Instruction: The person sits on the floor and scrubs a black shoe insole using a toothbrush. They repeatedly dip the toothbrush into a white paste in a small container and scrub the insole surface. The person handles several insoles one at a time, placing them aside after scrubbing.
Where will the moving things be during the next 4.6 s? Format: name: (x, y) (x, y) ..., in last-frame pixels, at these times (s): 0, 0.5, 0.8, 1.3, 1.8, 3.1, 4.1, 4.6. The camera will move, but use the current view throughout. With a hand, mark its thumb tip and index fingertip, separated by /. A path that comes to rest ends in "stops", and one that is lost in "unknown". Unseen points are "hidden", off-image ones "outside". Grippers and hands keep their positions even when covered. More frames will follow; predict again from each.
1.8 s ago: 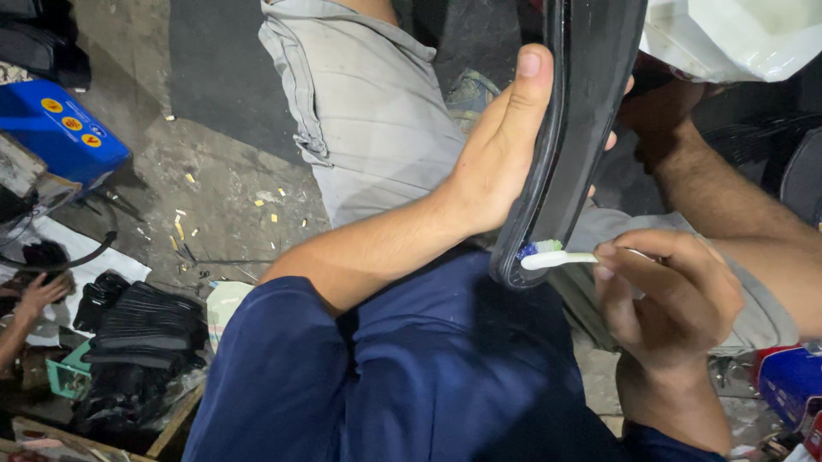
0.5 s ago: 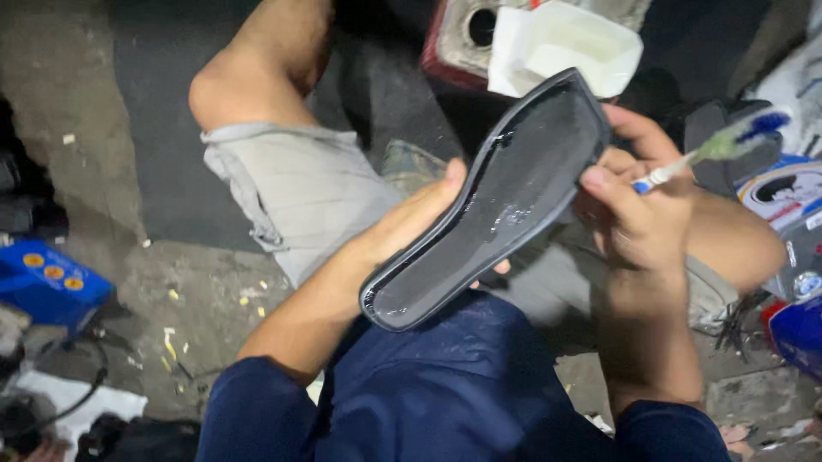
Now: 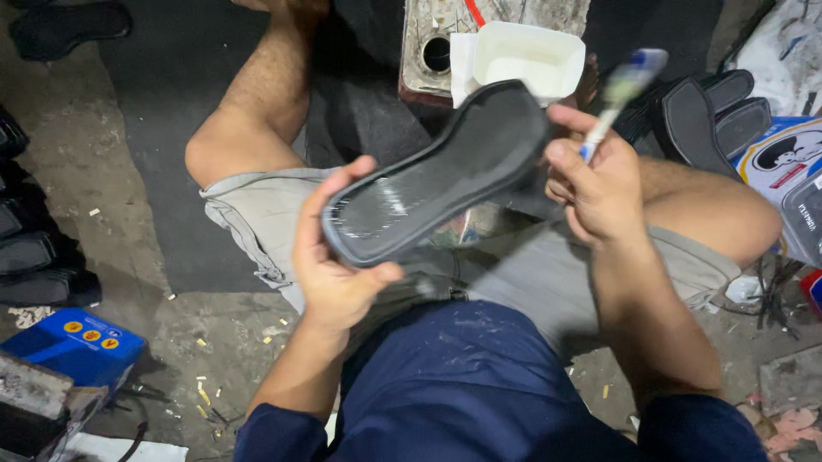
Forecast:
white and blue toothbrush: (601, 126) (609, 85) (572, 160) (509, 218) (517, 224) (516, 239) (478, 160) (476, 180)
black shoe insole: (443, 173) (376, 141) (407, 142) (449, 159) (461, 200) (462, 245) (414, 247) (414, 238)
left hand: (400, 276)/(344, 182) (400, 243)/(311, 194) (430, 254)/(359, 206) (461, 276)/(412, 224) (461, 293)/(422, 210) (447, 302)/(441, 192) (353, 158)/(416, 110) (351, 147)/(403, 94)
right hand: (557, 133)/(563, 93) (582, 88)/(579, 73) (589, 173)/(583, 157) (514, 223)/(514, 207) (525, 228)/(523, 215) (527, 238)/(519, 223) (494, 169)/(483, 156) (490, 186)/(474, 174)

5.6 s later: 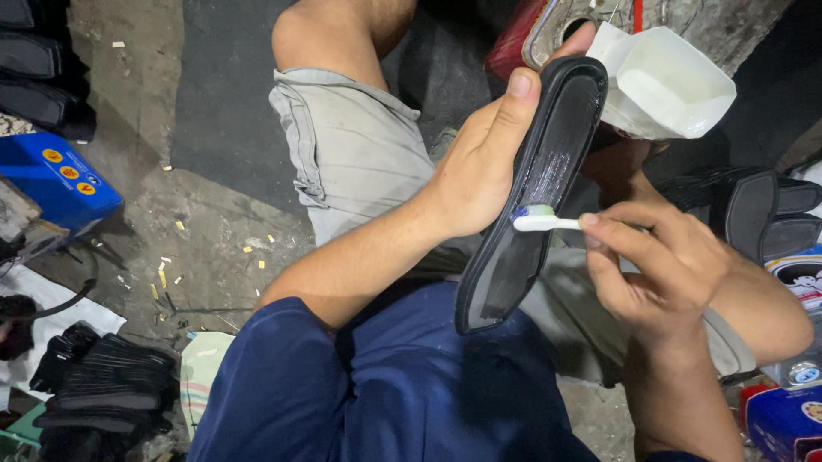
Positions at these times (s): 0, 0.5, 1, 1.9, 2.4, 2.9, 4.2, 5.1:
white and blue toothbrush: (584, 225) (762, 132) (734, 204) (624, 222) (606, 235) (584, 252) (566, 277) (800, 288)
black shoe insole: (533, 195) (506, 219) (543, 164) (595, 180) (592, 159) (565, 159) (550, 175) (561, 237)
left hand: (523, 79)/(575, 50) (484, 173)/(537, 201) (494, 140)/(561, 149) (549, 191)/(589, 144) (541, 169)/(587, 140) (518, 143)/(587, 163) (516, 133)/(579, 175) (547, 150)/(593, 229)
right hand: (594, 232)/(591, 218) (754, 137)/(754, 119) (733, 208)/(731, 195) (626, 229)/(633, 218) (611, 240)/(613, 228) (591, 251)/(594, 248) (573, 273)/(575, 268) (683, 283)/(810, 195)

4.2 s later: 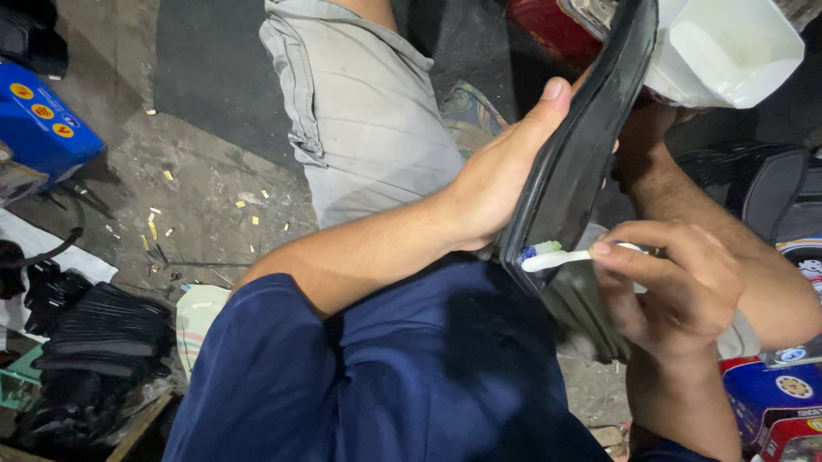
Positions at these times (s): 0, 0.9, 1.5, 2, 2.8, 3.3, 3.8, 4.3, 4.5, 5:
white and blue toothbrush: (591, 254) outside (804, 253) (706, 220) (679, 238) (675, 244) (675, 241) outside (814, 218) (735, 214)
black shoe insole: (584, 139) (609, 219) (721, 174) outside (806, 221) (771, 240) (729, 249) (636, 174) (625, 210) (631, 237)
left hand: (551, 86)/(617, 140) (586, 108)/(630, 203) (557, 216)/(610, 17) (561, 283)/(634, 141) (573, 283)/(646, 124) (578, 282)/(651, 127) (576, 270)/(651, 131) (549, 48)/(657, 34) (587, 35)/(671, 109) (619, 97)/(659, 188)
right hand: (598, 250)/(603, 246) (713, 265)/outside (726, 247)/outside (711, 235)/(735, 222) (672, 241)/(699, 233) (674, 249)/(700, 233) (682, 256)/(703, 232) (753, 243)/(779, 211) (748, 190)/(763, 170) (698, 187)/(711, 175)

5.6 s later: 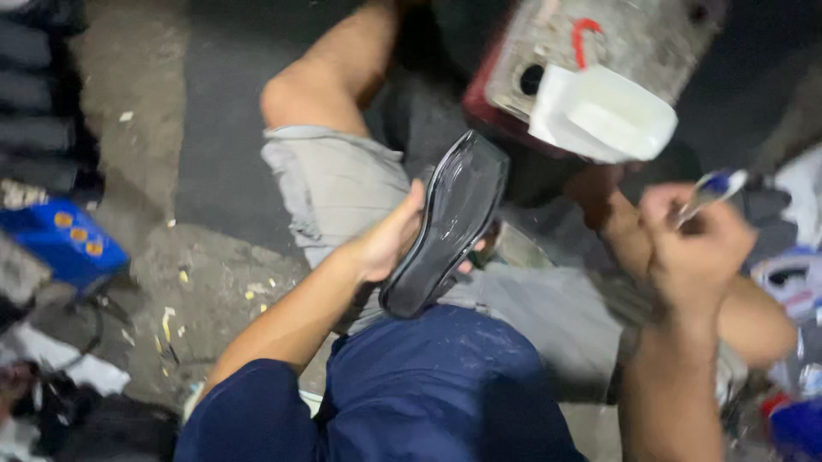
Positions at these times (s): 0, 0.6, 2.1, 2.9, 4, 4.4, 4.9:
white and blue toothbrush: (696, 203) (465, 186) (479, 181) (784, 353) outside (731, 33) (693, 95)
black shoe insole: (447, 225) outside outside stops
black shoe insole: hidden hidden hidden (749, 261) outside (582, 2) (565, 51)
small stack of black insoles: hidden hidden hidden (739, 261) outside outside outside
left hand: (415, 170)/(484, 200) (54, 124)/(99, 86) (230, 88)/(230, 71) (371, 95)/(344, 69) outside (377, 267)/(382, 208) (388, 228)/(326, 175)
right hand: (645, 197)/(644, 200) (450, 198)/(460, 200) (471, 192)/(477, 181) (802, 314)/(785, 330) outside (503, 31)/(519, 13) unknown

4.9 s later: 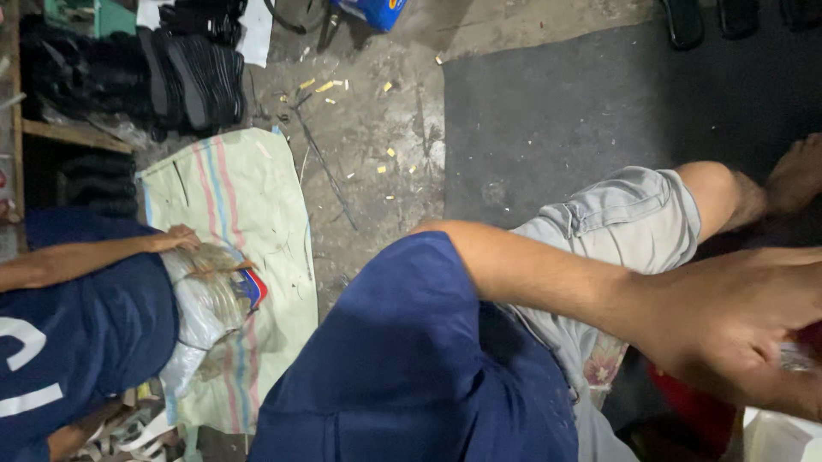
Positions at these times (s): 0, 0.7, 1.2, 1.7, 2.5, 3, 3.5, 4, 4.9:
black shoe insole: outside outside (692, 422) (703, 433) outside outside outside outside outside
left hand: (820, 409)/outside outside (779, 388)/(757, 453) (761, 394)/(737, 455) outside outside outside outside outside

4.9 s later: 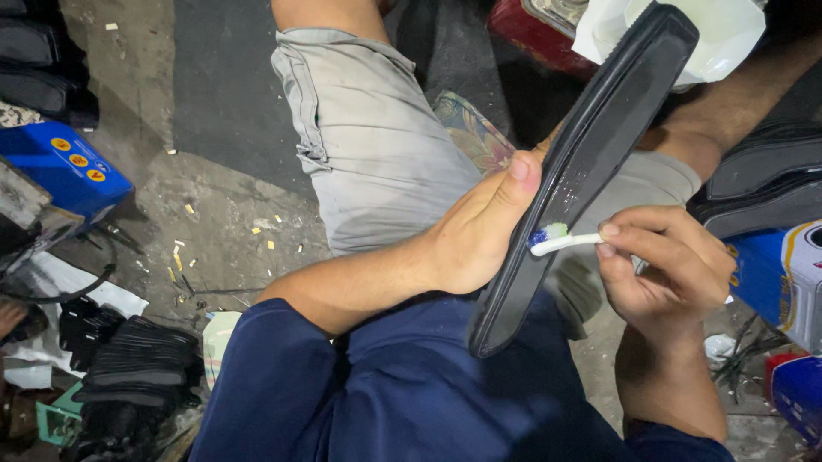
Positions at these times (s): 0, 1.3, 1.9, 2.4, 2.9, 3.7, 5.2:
white and blue toothbrush: (598, 237) (716, 168) (639, 187) (621, 204) (605, 225) (599, 237) (801, 188)
black shoe insole: (578, 180) (567, 98) (635, 108) (622, 99) (600, 96) (595, 118) (601, 110)
left hand: (526, 152)/(572, 201) (487, 123)/(557, 137) (545, 161)/(597, 130) (543, 148)/(595, 106) (534, 122)/(601, 131) (535, 120)/(597, 165) (469, 88)/(516, 7)
right hand: (599, 232)/(614, 228) (718, 179)/(729, 158) (641, 190)/(653, 180) (621, 205)/(633, 194) (608, 222)/(620, 213) (600, 232)/(612, 227) (713, 181)/(740, 134)

